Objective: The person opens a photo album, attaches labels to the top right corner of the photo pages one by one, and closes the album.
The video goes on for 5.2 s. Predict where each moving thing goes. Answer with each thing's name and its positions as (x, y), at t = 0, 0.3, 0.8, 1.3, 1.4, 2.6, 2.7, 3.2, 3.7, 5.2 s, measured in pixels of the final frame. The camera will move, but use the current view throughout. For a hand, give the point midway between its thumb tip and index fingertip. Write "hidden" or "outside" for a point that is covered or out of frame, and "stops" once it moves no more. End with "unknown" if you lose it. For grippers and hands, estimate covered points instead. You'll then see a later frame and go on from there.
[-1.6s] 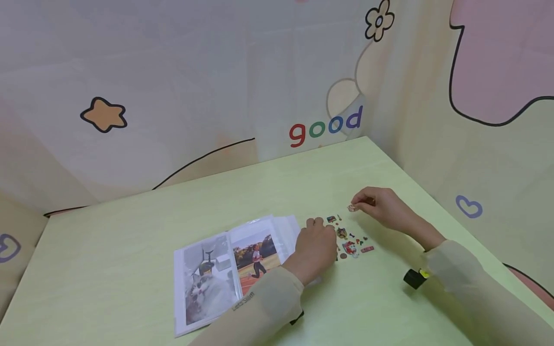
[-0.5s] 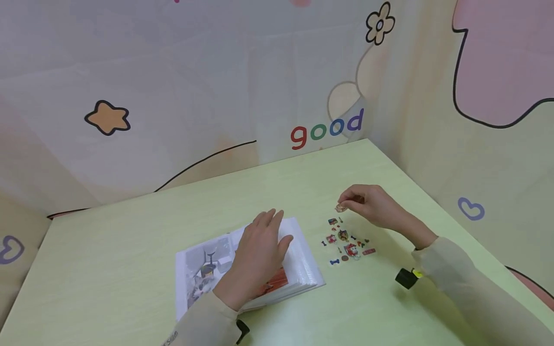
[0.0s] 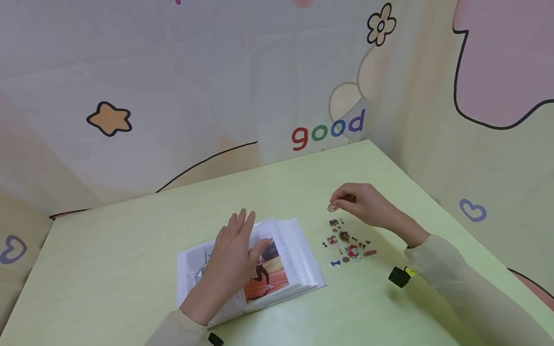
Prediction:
shield-shaped cartoon sticker: (332, 208) (326, 207) (316, 209) (299, 214) (293, 217) (234, 234) (230, 236) (224, 240) (221, 244) (220, 247)
left hand: (265, 224) (246, 227) (227, 239) (217, 247) (216, 249) (212, 260) (213, 261) (216, 265) (215, 267) (221, 274)
right hand: (332, 203) (327, 204) (316, 206) (301, 209) (295, 211) (239, 226) (236, 228) (227, 231) (224, 237) (223, 240)

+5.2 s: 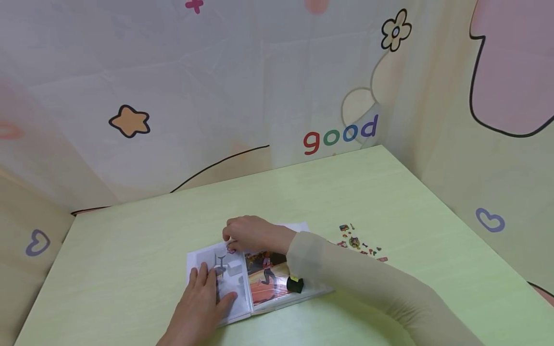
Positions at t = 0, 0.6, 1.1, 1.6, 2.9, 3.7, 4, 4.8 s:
left hand: (231, 274) (246, 272) (254, 274) (255, 276) (255, 276) (249, 275) (245, 279) (247, 281)
right hand: (234, 241) (241, 253) (240, 254) (237, 257) unknown

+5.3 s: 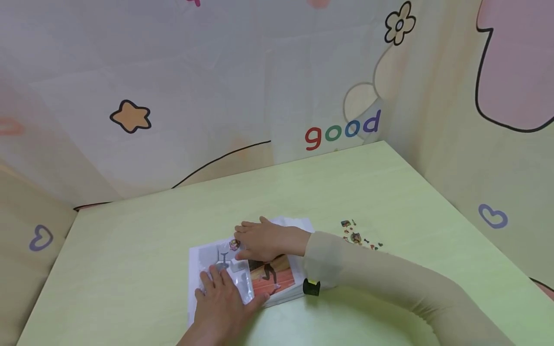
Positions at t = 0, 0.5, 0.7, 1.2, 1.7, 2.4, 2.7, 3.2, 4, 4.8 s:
right hand: (241, 241) (240, 248) (240, 256) (241, 257) (242, 250) (241, 245) (242, 258) (243, 253) (241, 246) (244, 247)

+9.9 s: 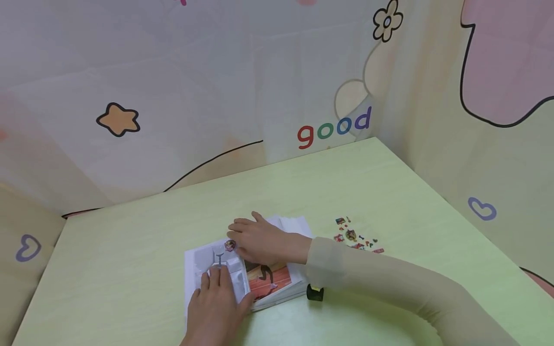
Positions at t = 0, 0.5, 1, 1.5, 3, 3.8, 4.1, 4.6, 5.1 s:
left hand: (244, 273) (249, 261) (254, 257) (271, 248) (333, 239) (333, 245) stops
right hand: (239, 238) (250, 232) (275, 226) (303, 221) (339, 230) (339, 236) stops

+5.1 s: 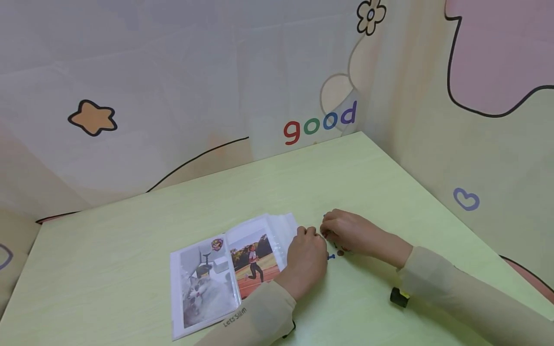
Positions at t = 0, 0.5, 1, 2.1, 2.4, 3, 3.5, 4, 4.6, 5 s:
small pink-red cartoon sticker: hidden hidden hidden (336, 232) (336, 231) (330, 223) (320, 220) (303, 220) (283, 221) (270, 221)
left hand: (321, 245) (322, 244) (322, 244) (323, 246) (324, 244) (308, 232) (268, 236) (251, 240) (254, 246) (265, 252)
right hand: (327, 231) (326, 232) (328, 232) (337, 228) (339, 226) (331, 222) (319, 217) (302, 218) (282, 218) (270, 218)

